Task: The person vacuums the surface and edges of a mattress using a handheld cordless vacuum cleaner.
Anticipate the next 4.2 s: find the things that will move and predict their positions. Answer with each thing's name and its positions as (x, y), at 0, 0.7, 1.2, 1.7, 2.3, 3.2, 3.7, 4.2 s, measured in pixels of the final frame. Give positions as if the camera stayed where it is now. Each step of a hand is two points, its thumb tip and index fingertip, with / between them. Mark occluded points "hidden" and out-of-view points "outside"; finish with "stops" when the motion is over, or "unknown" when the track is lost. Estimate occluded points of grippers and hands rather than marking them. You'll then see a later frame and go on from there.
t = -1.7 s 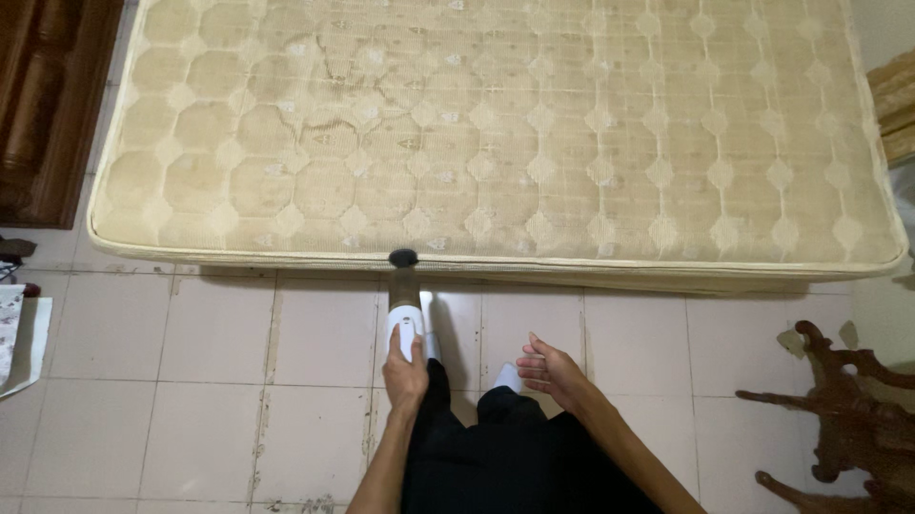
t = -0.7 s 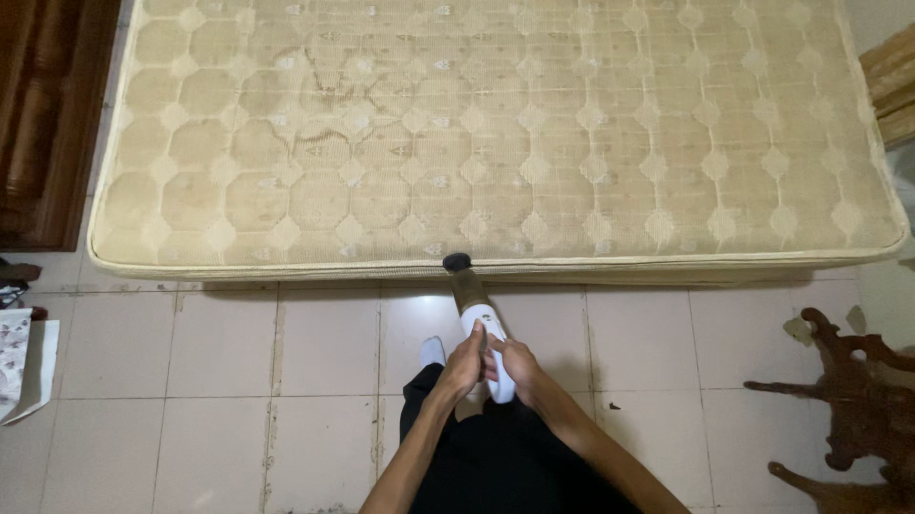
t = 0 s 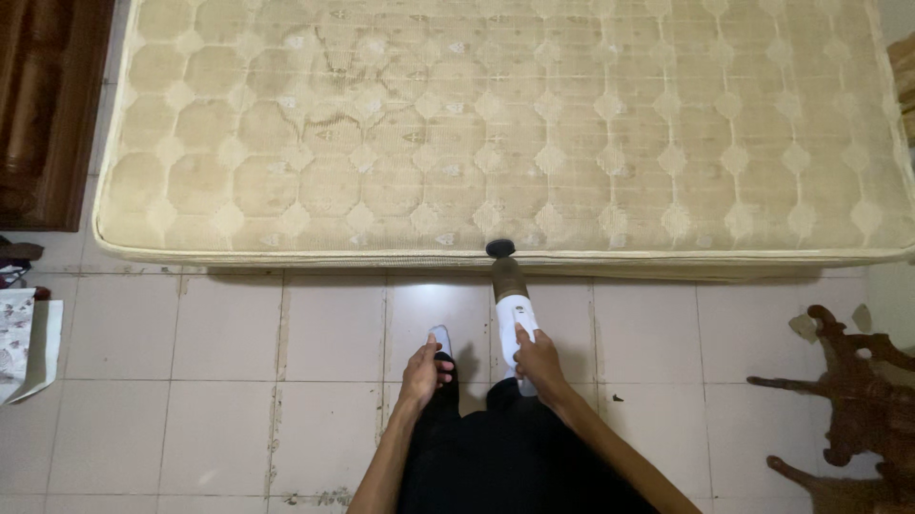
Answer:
white handheld vacuum cleaner: (513, 304) (449, 298) (516, 310) (536, 314) (532, 312) (554, 323) (574, 325) (627, 346)
left hand: (431, 337)/(442, 347) (414, 348)/(423, 359) (427, 351)/(430, 357) (437, 357)/(440, 360) (440, 358)/(445, 365) (448, 356)/(448, 362) (451, 354)/(449, 359) (462, 352)/(459, 353)
right hand: (517, 327)/(515, 340) (455, 319)/(469, 325) (530, 331)/(541, 337) (544, 340)/(556, 345) (542, 335)/(550, 340) (556, 348)/(565, 350) (581, 349)/(588, 352) (638, 373)/(640, 382)

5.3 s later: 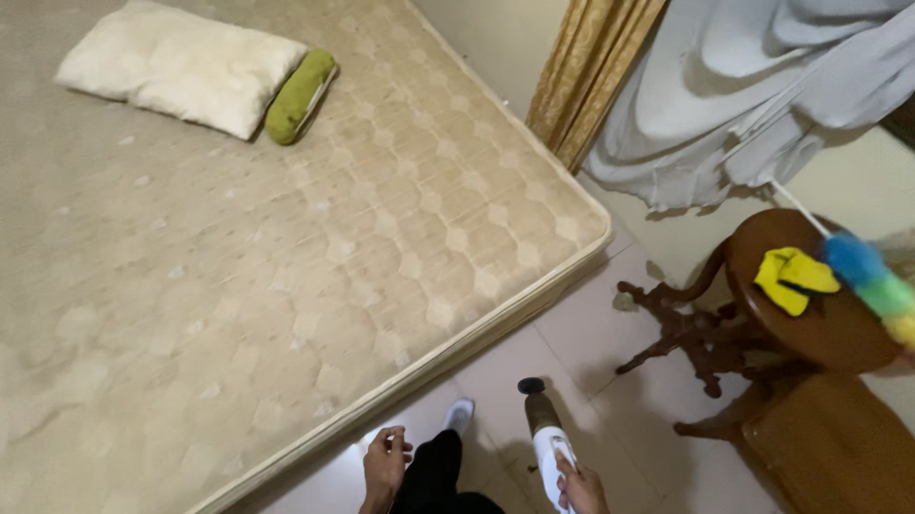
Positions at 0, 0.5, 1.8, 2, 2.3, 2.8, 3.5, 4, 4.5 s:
white handheld vacuum cleaner: (549, 435) (566, 359) (593, 255) (590, 250) (573, 235) (521, 228) (431, 204) (386, 176) (341, 144)
left hand: (400, 432)/(403, 432) (447, 368)/(442, 375) (553, 308)/(552, 315) (551, 315)/(550, 314) (536, 307)/(530, 312) (461, 290)/(451, 301) (369, 235)/(336, 238) (365, 220)/(330, 232) (369, 212)/(334, 226)
right hand: (554, 450)/(551, 467) (573, 377)/(568, 392) (609, 269)/(611, 284) (607, 264)/(609, 280) (588, 249)/(592, 265) (536, 232)/(543, 251) (449, 211)/(457, 225) (399, 180)/(410, 196) (353, 150)/(363, 170)

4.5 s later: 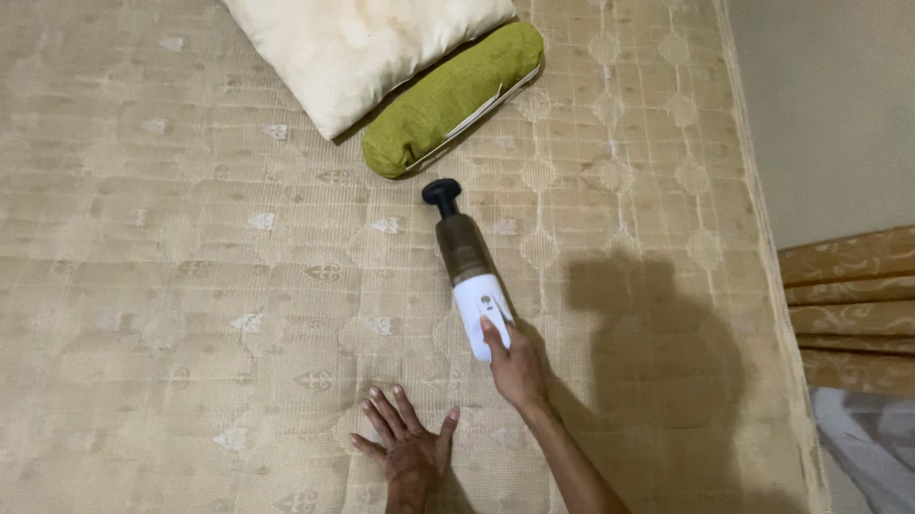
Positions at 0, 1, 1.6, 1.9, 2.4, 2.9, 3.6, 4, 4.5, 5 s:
white handheld vacuum cleaner: (475, 283) (535, 397) (519, 329) (511, 282) (520, 283) (547, 353) (536, 348) (519, 294) (514, 264) (542, 336)
right hand: (487, 321)/(486, 340) (555, 447)/(552, 448) (539, 374)/(532, 378) (526, 318)/(528, 329) (535, 335)/(551, 300) (570, 411)/(578, 374) (558, 406)/(569, 369) (534, 340)/(548, 304) (526, 302)/(539, 265) (564, 386)/(574, 349)

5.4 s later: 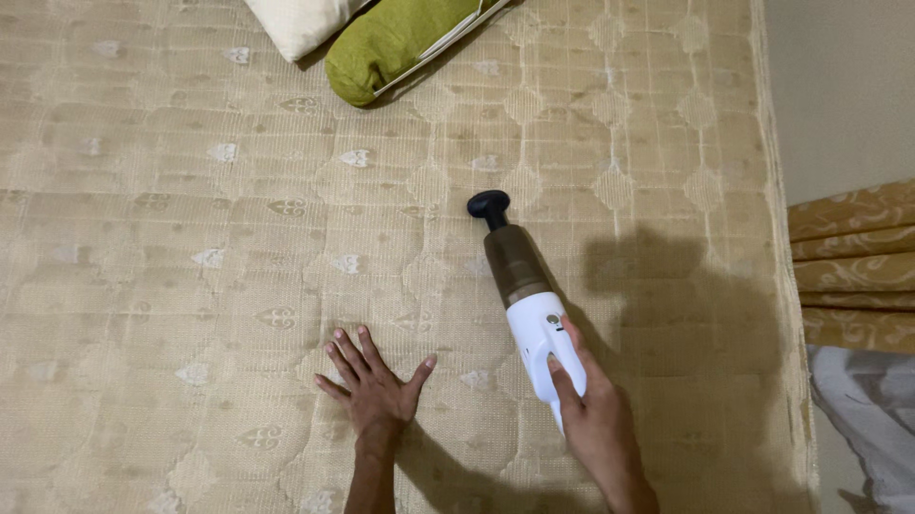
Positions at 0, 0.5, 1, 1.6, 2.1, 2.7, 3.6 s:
white handheld vacuum cleaner: (533, 303) (520, 252) (505, 199) (520, 242) (545, 300) (533, 222) (544, 243)
right hand: (554, 361)/(569, 323) (538, 303)/(554, 266) (517, 241)/(535, 203) (532, 297)/(549, 259) (563, 359)/(580, 321) (544, 273)/(563, 237) (560, 295)/(579, 256)

